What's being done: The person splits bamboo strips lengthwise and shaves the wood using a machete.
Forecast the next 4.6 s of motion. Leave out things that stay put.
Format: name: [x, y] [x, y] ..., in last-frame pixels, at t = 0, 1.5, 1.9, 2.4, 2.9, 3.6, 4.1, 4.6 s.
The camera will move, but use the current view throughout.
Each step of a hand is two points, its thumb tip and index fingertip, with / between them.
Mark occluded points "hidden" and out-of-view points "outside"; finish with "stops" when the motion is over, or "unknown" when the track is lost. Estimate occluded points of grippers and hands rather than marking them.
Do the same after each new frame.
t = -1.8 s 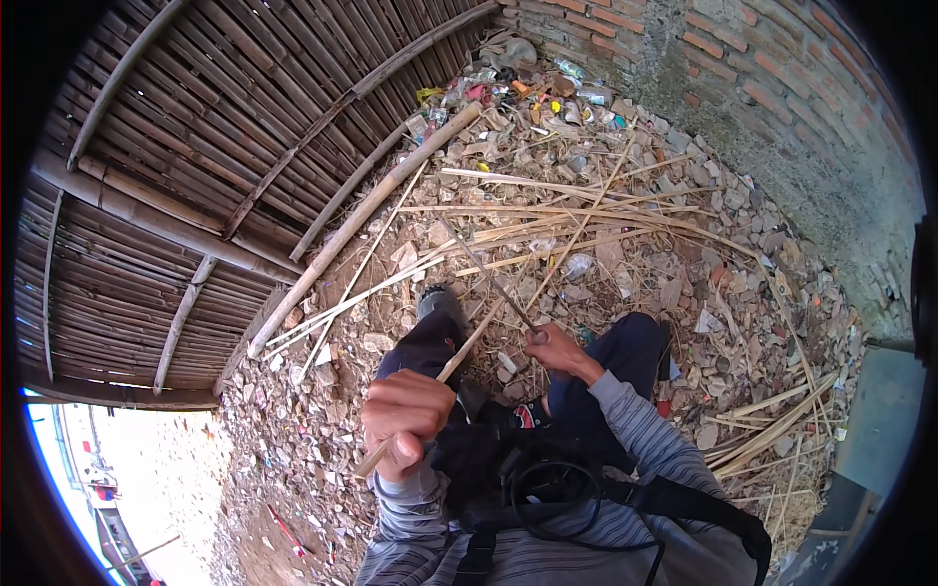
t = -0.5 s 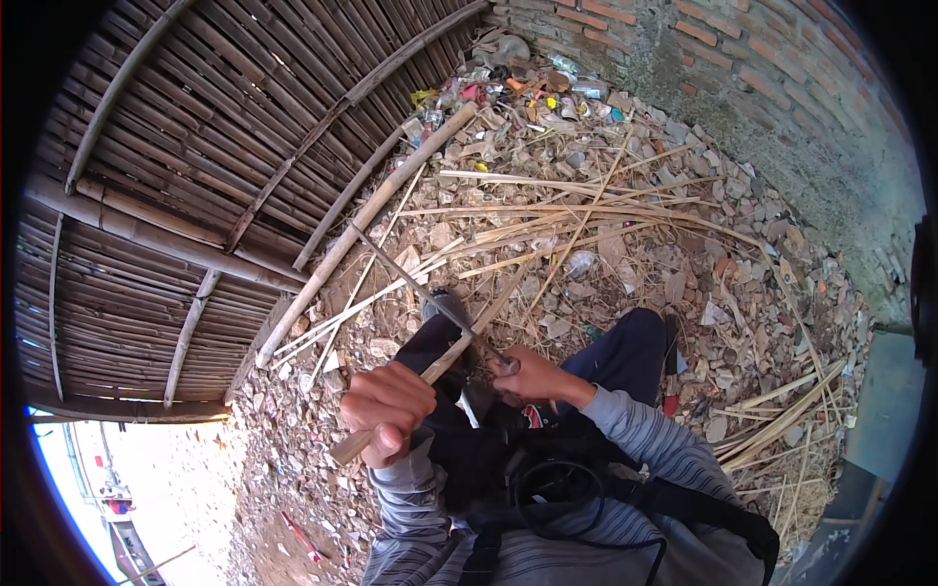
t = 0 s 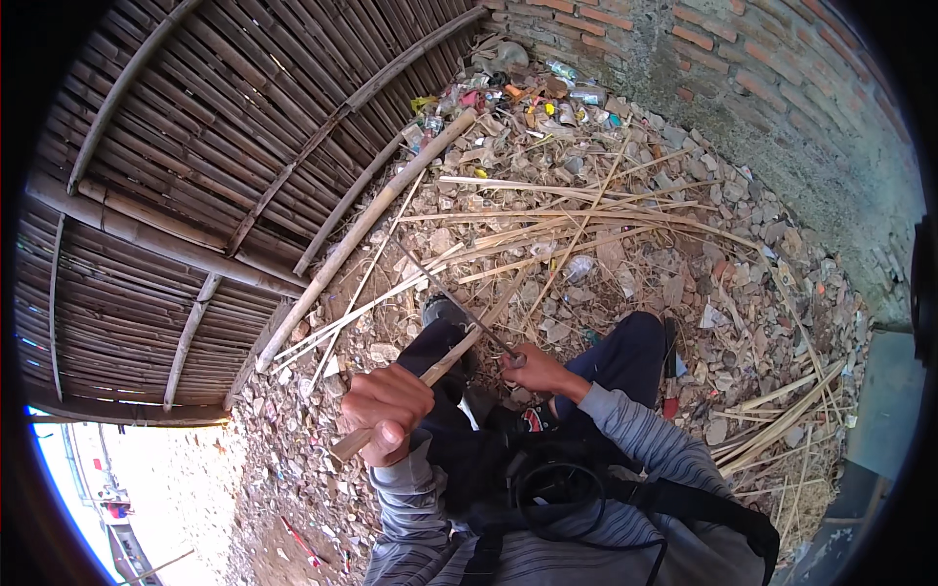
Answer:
machete: [459, 305] [476, 299] [484, 292] [461, 300] [451, 289] [494, 295] [499, 288] [475, 276]
long split bamboo strip: [463, 346] [438, 342] [419, 339] [398, 335] [390, 336] [393, 328] [394, 328] [378, 373]
left hand: [384, 433]/[383, 433] [353, 393]/[363, 412] [343, 384]/[351, 405] [301, 364]/[322, 391] [287, 355]/[312, 389] [287, 339]/[311, 373] [290, 340]/[314, 374] [218, 485]/[257, 495]
right hand: [500, 374]/[513, 372] [502, 354]/[513, 355] [509, 360]/[518, 362] [491, 355]/[500, 354] [485, 352]/[495, 352] [501, 342]/[509, 343] [522, 340]/[527, 342] [512, 322]/[518, 315]

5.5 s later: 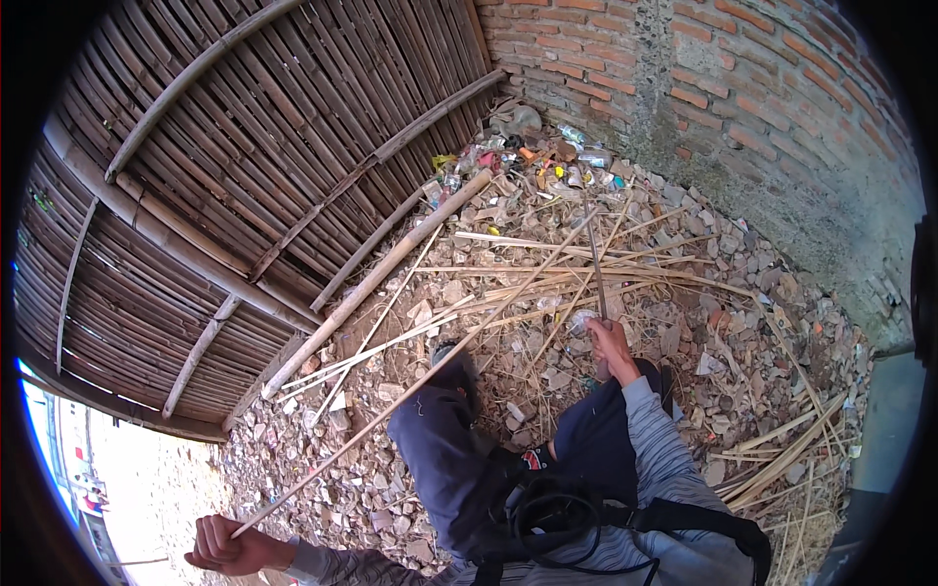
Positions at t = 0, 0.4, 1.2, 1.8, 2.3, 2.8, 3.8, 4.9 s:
machete: [599, 286] [639, 274] [672, 294] [664, 266] [478, 313] [491, 285] [478, 309] [546, 163]
long split bamboo strip: [432, 371] [536, 355] [562, 352] [570, 291] [564, 281] [549, 265] [550, 259] [525, 265]
left hand: [184, 550]/[221, 561] [262, 444]/[293, 466] [319, 453]/[298, 450] [475, 419]/[457, 417] [511, 371]/[519, 392] [501, 366]/[501, 392] [494, 376]/[492, 403] [463, 423]/[463, 446]
right hand: [588, 320]/[586, 327] [602, 312]/[583, 295] [622, 319]/[622, 325] [643, 307]/[613, 324] [544, 377]/[562, 368] [546, 343]/[565, 332] [555, 336]/[576, 318] [590, 245]/[601, 252]

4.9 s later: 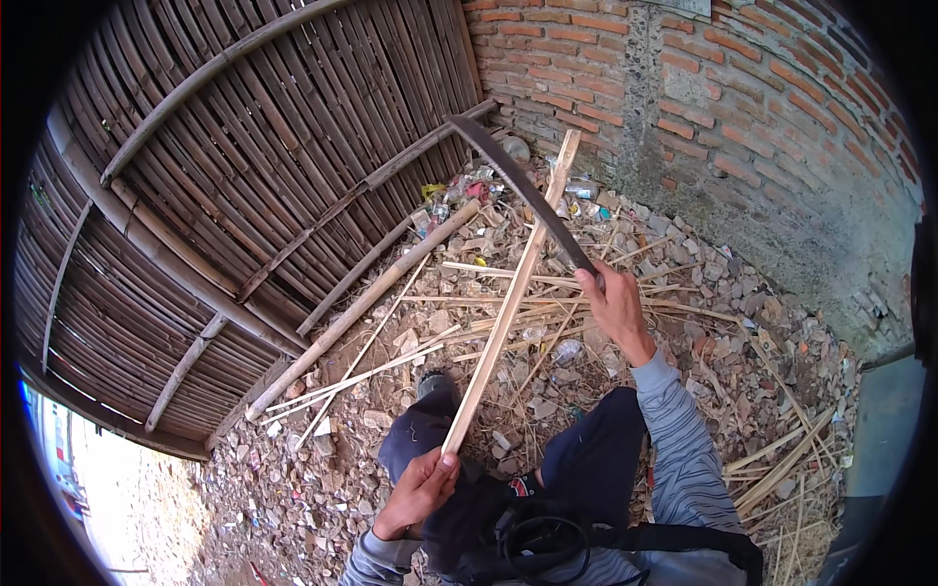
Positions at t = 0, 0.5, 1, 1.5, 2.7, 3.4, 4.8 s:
machete: [533, 201] [441, 342] [532, 278] [581, 243] [435, 373] [442, 349] [478, 310]
long split bamboo strip: [511, 300] [504, 300] [512, 355] [536, 348] [529, 289] [521, 289] [511, 312]
left hand: [451, 453]/[452, 475] [460, 413]/[468, 444] [478, 414]/[502, 438] [440, 484]/[464, 481] [470, 446]/[468, 460] [467, 447]/[463, 461] [454, 459]/[450, 470]
right hand: [575, 281]/[585, 287] [523, 388]/[534, 366] [509, 367]/[501, 365] [550, 323]/[557, 323] [515, 412]/[532, 387] [518, 392]/[536, 375] [537, 354]/[549, 346]

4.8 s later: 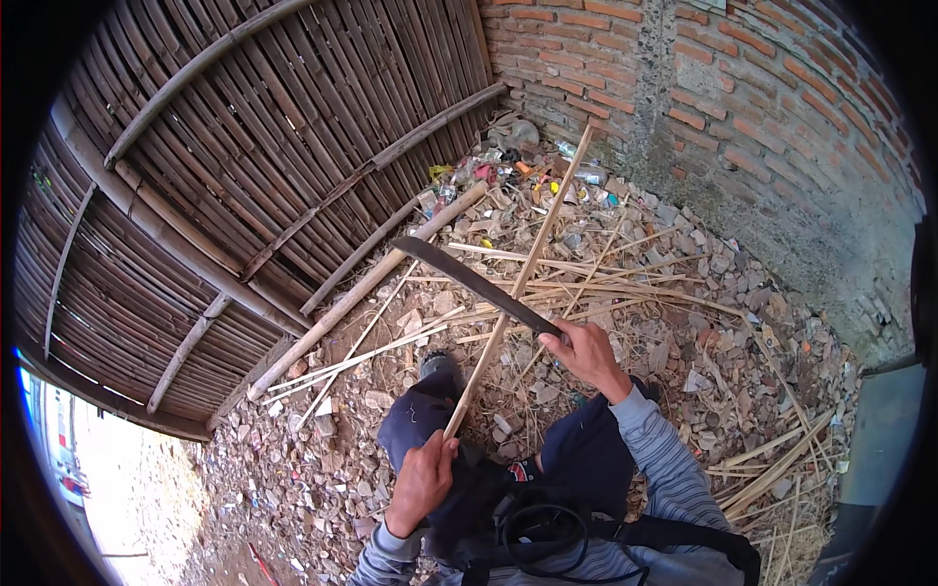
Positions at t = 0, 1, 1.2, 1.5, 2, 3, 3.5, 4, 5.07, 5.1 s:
machete: [484, 287] [467, 354] [535, 255] [607, 232] [506, 317] [492, 340] [488, 339] [507, 332] [454, 392] [461, 375]
long split bamboo strip: [517, 290] [536, 294] [526, 308] [545, 326] [520, 328] [506, 361] [506, 360] [512, 358] [574, 294] [569, 289]
left hand: [455, 439]/[451, 450] [458, 448]/[455, 458] [444, 465]/[437, 475] [445, 476]/[439, 482] [460, 412]/[444, 408] [478, 401]/[475, 405] [477, 401]/[476, 407] [483, 400]/[482, 405] [479, 446]/[472, 453] [477, 448]/[470, 455]
right hand: [543, 334]/[554, 327] [529, 382]/[543, 364] [569, 308]/[578, 308] [615, 289]/[610, 307] [547, 389]/[555, 371] [519, 401]/[522, 402] [521, 401]/[526, 400] [530, 389]/[535, 391] [544, 403]/[547, 396] [547, 397]/[551, 391]

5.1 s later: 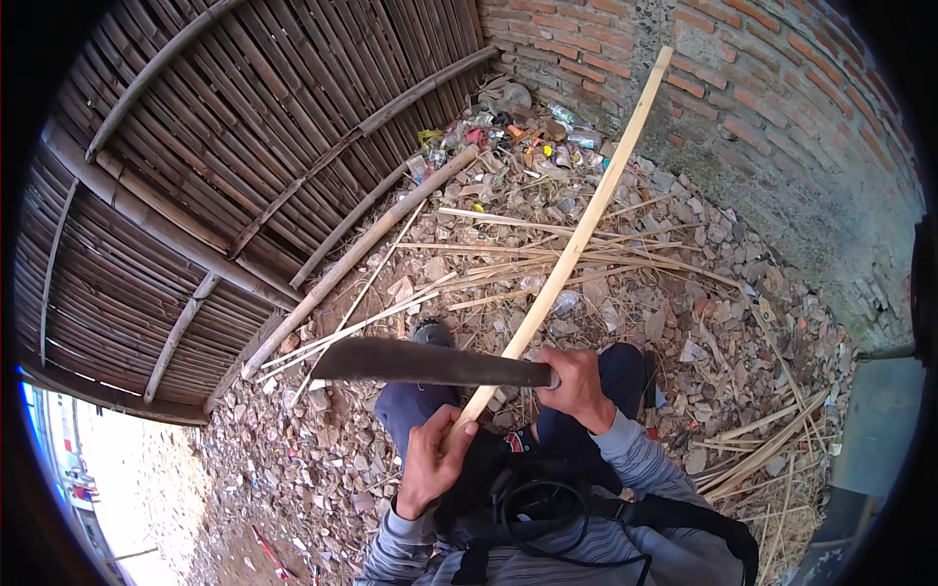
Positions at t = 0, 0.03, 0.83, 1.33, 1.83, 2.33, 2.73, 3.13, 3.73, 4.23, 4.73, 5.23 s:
machete: [443, 366] [450, 348] [430, 399] [452, 328] [446, 323] [467, 278] [440, 345] [489, 248] [461, 318] [506, 217] [540, 171] [529, 176]
long split bamboo strip: [567, 261] [562, 255] [553, 236] [552, 230] [529, 230] [524, 236] [521, 233] [513, 256] [540, 237] [524, 249] [529, 256] [516, 270]
left hand: [470, 423]/[463, 430] [469, 425]/[462, 432] [467, 430]/[465, 440] [463, 441]/[461, 451] [456, 445]/[455, 456] [454, 452]/[452, 464] [451, 447]/[450, 459] [447, 456]/[446, 469] [452, 450]/[450, 460] [444, 464]/[441, 474] [433, 468]/[431, 479] [417, 476]/[417, 491]
right hand: [537, 375]/[541, 368] [540, 369]/[545, 363] [541, 368]/[539, 354] [561, 343]/[567, 331] [555, 335]/[557, 321] [567, 306]/[571, 295] [549, 343]/[548, 326] [572, 294]/[575, 281] [567, 328]/[565, 313] [590, 264]/[594, 251] [603, 238]/[608, 226] [597, 232]/[599, 219]

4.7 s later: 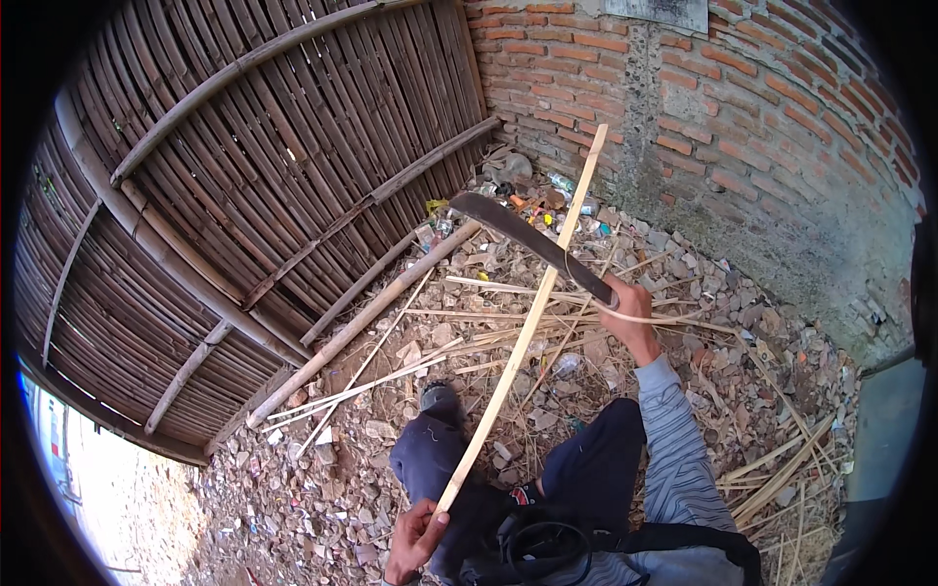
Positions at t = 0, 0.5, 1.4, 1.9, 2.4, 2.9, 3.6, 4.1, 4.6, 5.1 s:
machete: [539, 245] [530, 250] [504, 258] [632, 229] [691, 306] [644, 269] [423, 389] [421, 373] [417, 381] [409, 407]
long split bamboo strip: [531, 322] [519, 335] [511, 363] [389, 339] [441, 296] [491, 293] [496, 301] [486, 294] [484, 287] [497, 285]
left hand: [444, 512]/[441, 523] [428, 520]/[427, 534] [402, 536]/[406, 539] [381, 544]/[384, 550] [404, 473]/[416, 493] [449, 440]/[461, 464] [460, 435]/[464, 464] [459, 440]/[463, 469] [456, 446]/[462, 473] [461, 451]/[463, 477]
right hand: [597, 302]/[601, 292] [591, 297]/[593, 285] [582, 273]/[583, 263] [635, 279]/[638, 283] [686, 344]/[688, 341] [657, 337]/[635, 337] [500, 428]/[514, 413] [497, 413]/[509, 393] [494, 414]/[511, 393] [490, 428]/[507, 399]

